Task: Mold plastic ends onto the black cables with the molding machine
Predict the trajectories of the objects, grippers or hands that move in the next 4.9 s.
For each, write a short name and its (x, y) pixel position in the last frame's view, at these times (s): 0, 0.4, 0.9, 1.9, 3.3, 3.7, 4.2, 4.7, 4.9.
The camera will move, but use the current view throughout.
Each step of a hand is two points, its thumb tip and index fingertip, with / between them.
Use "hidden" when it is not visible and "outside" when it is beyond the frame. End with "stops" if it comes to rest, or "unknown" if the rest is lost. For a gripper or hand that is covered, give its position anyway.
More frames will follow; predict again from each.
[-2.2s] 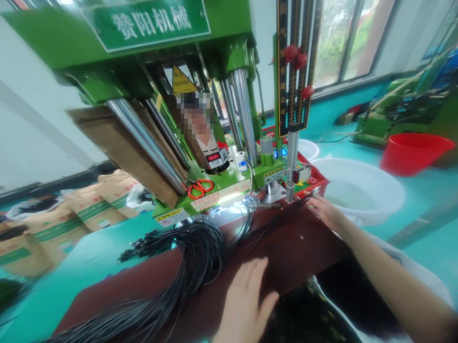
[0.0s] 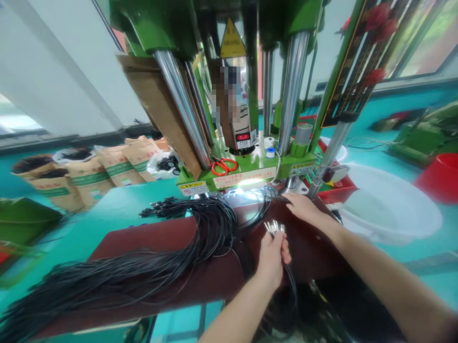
black cable bunch with metal plugs: (285, 260) (281, 264) (294, 266) (291, 272) (289, 273) (287, 274) (270, 280) (257, 287) (283, 273)
metal plug holder bar: (281, 197) (283, 209) (303, 220) (298, 223) (294, 226) (289, 226) (298, 220) stops
left hand: (284, 228)/(284, 236) (279, 233)/(280, 241) (310, 240)/(304, 248) (301, 239)/(294, 244) (296, 236)/(294, 248) (294, 238)/(293, 252) (251, 231)/(261, 246) (235, 236)/(229, 242) (286, 222)/(279, 230)
right hand: (289, 201)/(281, 195) (295, 219)/(293, 220) (315, 229)/(308, 237) (310, 233)/(300, 225) (308, 236)/(297, 229) (306, 240)/(295, 230) (311, 232)/(301, 224) (310, 236)/(300, 227) (312, 236)/(301, 227)

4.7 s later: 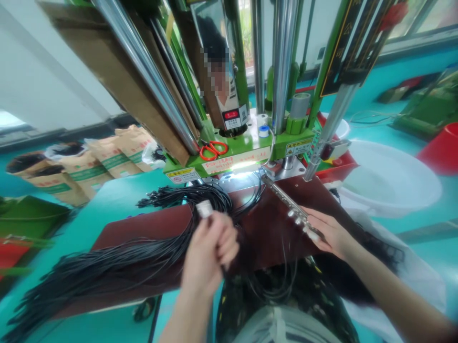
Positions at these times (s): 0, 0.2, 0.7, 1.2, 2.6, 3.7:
black cable bunch with metal plugs: (247, 272) (278, 254) (280, 250) stops
left hand: (223, 223)/(218, 229) (281, 204)/(275, 212) (285, 201)/(276, 210) (273, 198)/(274, 208) (266, 197)/(270, 217) (267, 198)/(261, 218)

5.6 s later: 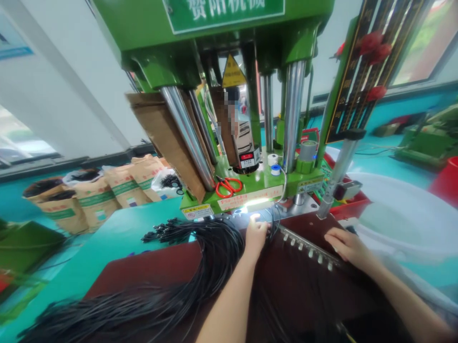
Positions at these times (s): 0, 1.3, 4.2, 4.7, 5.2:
black cable bunch with molded ends: hidden (270, 230) (268, 219) (275, 217) (264, 221)

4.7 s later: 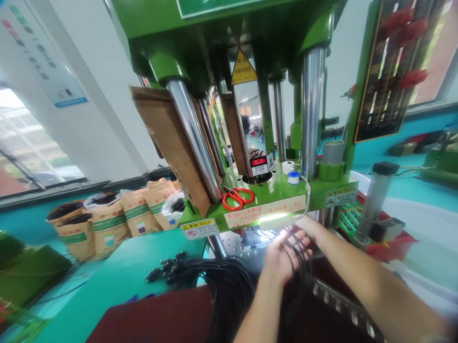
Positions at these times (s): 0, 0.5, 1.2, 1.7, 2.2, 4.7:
black cable bunch with metal plugs: (336, 322) (336, 322) (336, 322) (336, 322) outside (290, 271)
black cable bunch with molded ends: (299, 262) (287, 266) (178, 277) (209, 275) hidden hidden
metal plug holder bar: hidden (267, 232) (322, 252) (347, 274) (341, 277) hidden
left hand: (285, 231)/(293, 229) (292, 256)/(297, 267) (170, 262)/(170, 275) (204, 263)/(200, 290) outside (258, 234)/(259, 232)

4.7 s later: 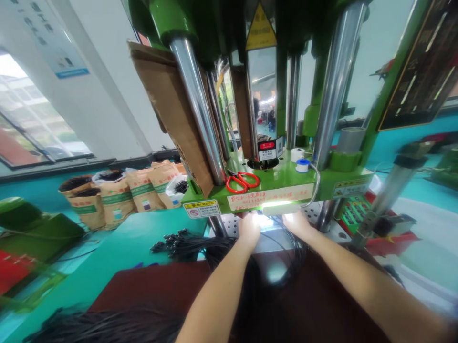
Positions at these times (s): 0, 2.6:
black cable bunch with metal plugs: (286, 255) (277, 256)
left hand: (259, 219)/(260, 218) (268, 214)/(267, 211)
right hand: (281, 216)/(284, 214) (267, 216)/(270, 214)

